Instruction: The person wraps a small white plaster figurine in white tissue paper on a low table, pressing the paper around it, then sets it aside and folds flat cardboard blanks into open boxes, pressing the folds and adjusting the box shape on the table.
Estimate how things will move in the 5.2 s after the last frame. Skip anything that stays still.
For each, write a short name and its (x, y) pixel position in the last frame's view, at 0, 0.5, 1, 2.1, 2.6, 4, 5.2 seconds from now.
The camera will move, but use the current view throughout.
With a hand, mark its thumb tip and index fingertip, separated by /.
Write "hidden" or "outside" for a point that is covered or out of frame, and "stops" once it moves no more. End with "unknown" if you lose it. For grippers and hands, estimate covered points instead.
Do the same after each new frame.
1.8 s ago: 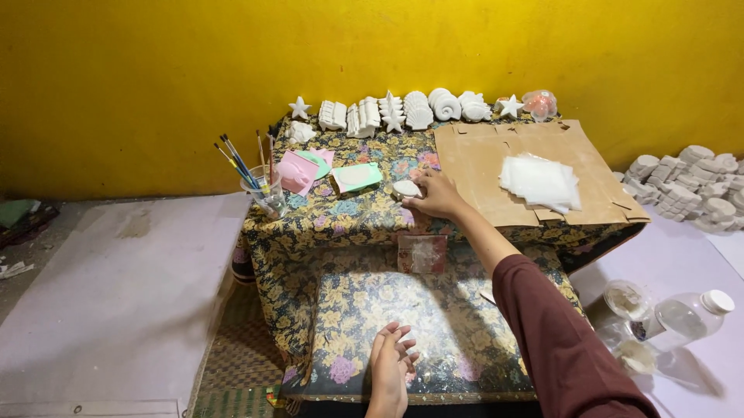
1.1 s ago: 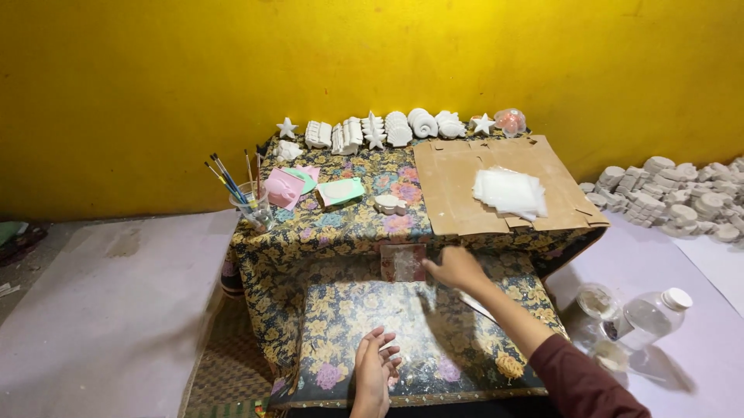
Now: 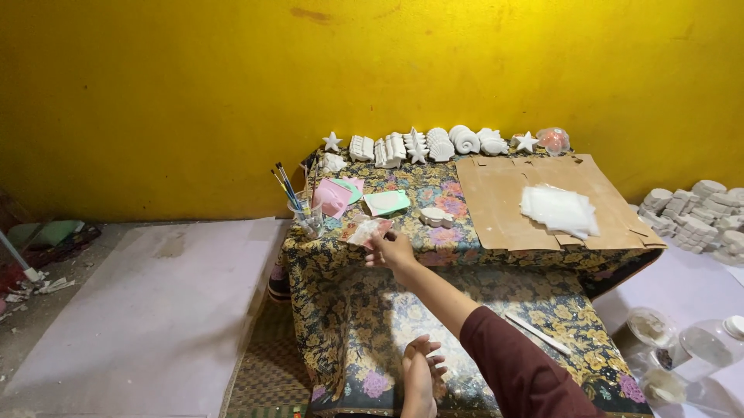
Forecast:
stack of translucent white wrapping sheets: (559, 211) (559, 211) (559, 211) (559, 203) (609, 300) (589, 379) (596, 388)
thin white tool: (537, 333) (537, 333) (537, 333) (537, 333) (537, 333) (584, 286) (615, 286)
left hand: (421, 340)/(429, 339) (429, 344)/(437, 340) (445, 357)/(447, 348) (482, 353)/(480, 345) (600, 295)/(578, 289) (575, 287)/(578, 278) (601, 245)/(611, 238)
right hand: (372, 234)/(371, 240) (369, 246)/(385, 225) (506, 256)/(508, 228) (578, 218)/(578, 199) (640, 312)/(615, 281) (621, 381)/(626, 342) (617, 220)/(609, 214)

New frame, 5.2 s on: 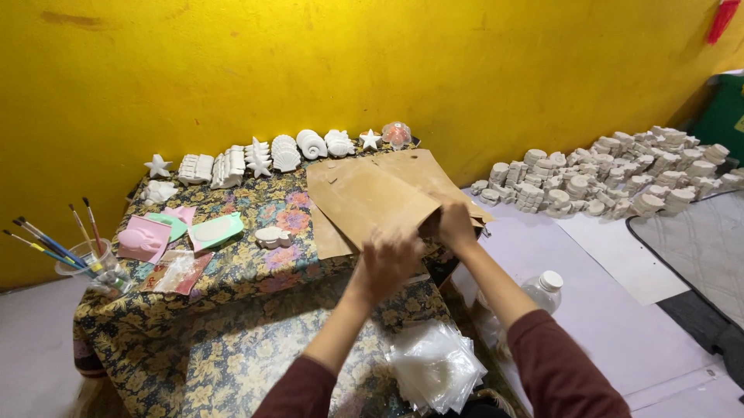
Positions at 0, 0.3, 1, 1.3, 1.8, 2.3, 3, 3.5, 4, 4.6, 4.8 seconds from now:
brown cardboard box blank: (381, 202) (415, 232) (459, 189) (462, 160) (436, 157) (431, 249) (332, 302) (298, 306) (284, 269) (325, 307) (317, 311)
stack of flat cardboard blanks: (424, 174) (424, 174) (328, 217) (375, 213) (384, 224) (358, 211) stops
left hand: (407, 243)/(412, 235) (393, 324)/(390, 305) (366, 248)/(365, 248) (371, 239)/(360, 238) (410, 250)/(404, 255) (371, 252)/(382, 252) (247, 326)/(250, 325) (240, 323)/(248, 328) (216, 338)/(210, 338) (168, 361)/(213, 331) (223, 339)/(232, 335)
right hand: (433, 211)/(428, 206) (425, 215)/(420, 210) (475, 270)/(464, 260) (490, 296)/(476, 284) (515, 315)/(493, 303) (514, 332)/(482, 321) (431, 265)/(391, 270) (428, 276)/(378, 289) (442, 327)/(364, 305) (407, 309)/(405, 295) (406, 305)/(406, 285)

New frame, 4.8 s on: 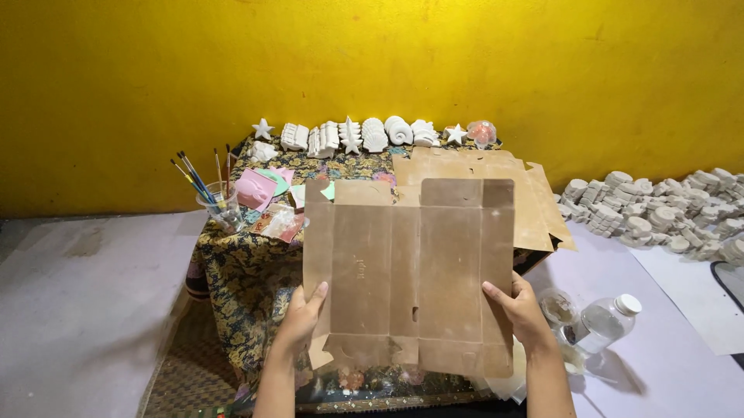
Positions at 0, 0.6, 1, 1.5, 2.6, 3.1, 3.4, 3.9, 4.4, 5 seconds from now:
brown cardboard box blank: (407, 276) (391, 256) (391, 283) (385, 292) (386, 293) (385, 292) (360, 295) (359, 297) (351, 300) (350, 299)
left hand: (324, 285)/(325, 284) (320, 311)/(330, 296) (375, 339)/(388, 336) (354, 344)/(375, 376) (374, 343)/(349, 353) (400, 355)/(375, 316) (361, 360)/(359, 342) (420, 371)/(420, 370) (412, 350)/(403, 360) (392, 343)/(389, 328)
right hand: (486, 288)/(485, 271) (505, 240)/(486, 219) (434, 220)/(432, 217) (438, 241)/(440, 216) (393, 337)/(413, 291) (457, 345)/(457, 336) (422, 349)/(419, 342) (433, 326)/(435, 306) (422, 330)/(416, 304) (403, 326)/(395, 301)

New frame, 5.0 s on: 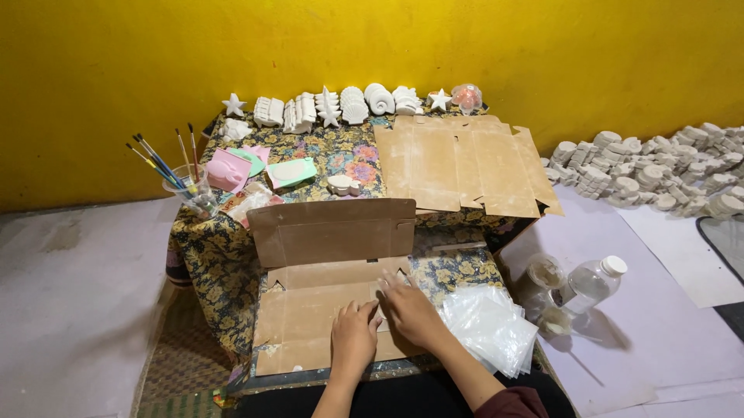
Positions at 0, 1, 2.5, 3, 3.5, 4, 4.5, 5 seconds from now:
left hand: (377, 319)/(374, 304) (325, 328)/(284, 287) (424, 300)/(411, 281) (397, 316)/(398, 313) (400, 320)/(402, 314) (399, 321)/(401, 309) (399, 322)/(402, 306) (397, 334)/(404, 322)
right hand: (388, 302)/(379, 277) (378, 309)/(390, 266) (420, 353)/(426, 342) (402, 322)/(405, 329) (404, 321)/(405, 314) (412, 320)/(407, 304) (407, 314)/(406, 301) (403, 304)/(406, 300)

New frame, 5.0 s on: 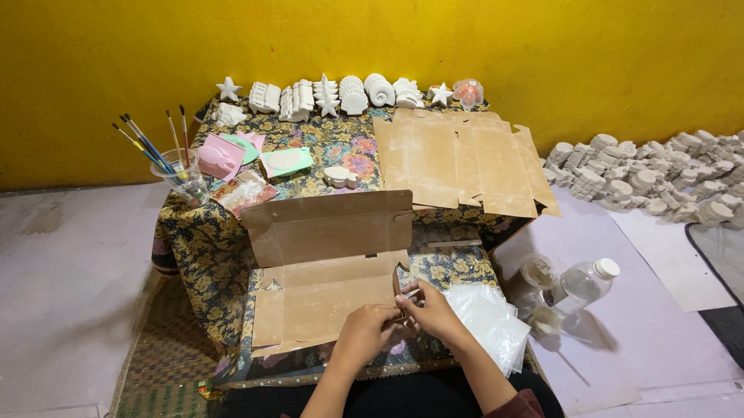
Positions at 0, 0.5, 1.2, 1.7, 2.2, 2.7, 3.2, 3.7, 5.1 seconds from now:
brown cardboard box blank: (330, 271) (329, 270) (339, 271) (350, 268) (362, 266) stops
left hand: (392, 330)/(399, 318) (326, 298)/(311, 289) (295, 318)/(295, 284) (325, 317)/(317, 306) (362, 311)/(358, 319) (366, 313)/(363, 320) (365, 308)/(363, 313) (367, 321)/(365, 329) (372, 323)/(373, 330)
right hand: (398, 300)/(401, 296) (399, 293)/(409, 293) (377, 303)/(387, 278) (349, 337)/(350, 334) (387, 316)/(392, 312) (387, 323)/(395, 320) (385, 352)/(398, 352) (384, 325)/(396, 331) (373, 334)/(389, 336)

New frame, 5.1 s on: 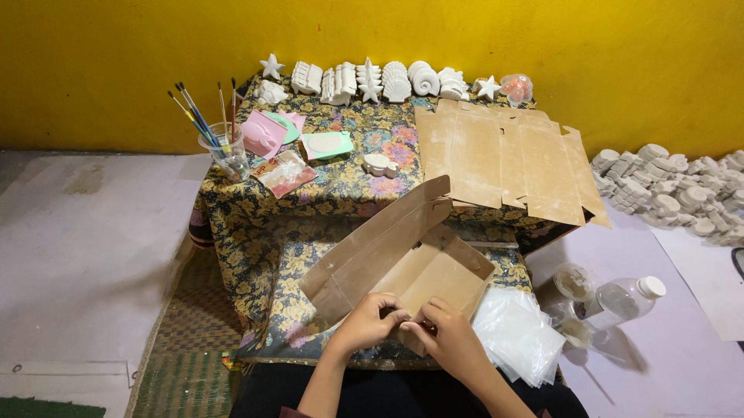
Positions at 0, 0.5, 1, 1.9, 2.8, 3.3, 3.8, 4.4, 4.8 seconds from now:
brown cardboard box blank: (399, 261) (394, 261) (396, 258) (388, 263) (404, 253) (402, 249) (402, 249) (387, 251) (377, 255)
left hand: (403, 316)/(403, 323) (393, 302)/(396, 296) (395, 301)/(398, 293) (390, 298)/(395, 297) (341, 269)/(337, 263) (350, 312)/(348, 295) (336, 299)/(344, 285) (452, 312)/(433, 285) (413, 314)/(407, 308)
right hand: (404, 327)/(420, 331) (406, 331)/(410, 335) (413, 321)/(416, 322) (464, 255)/(480, 231) (483, 230)/(482, 225) (462, 245)/(490, 217) (441, 299)/(452, 253) (452, 277)/(455, 262) (444, 280)/(438, 275)

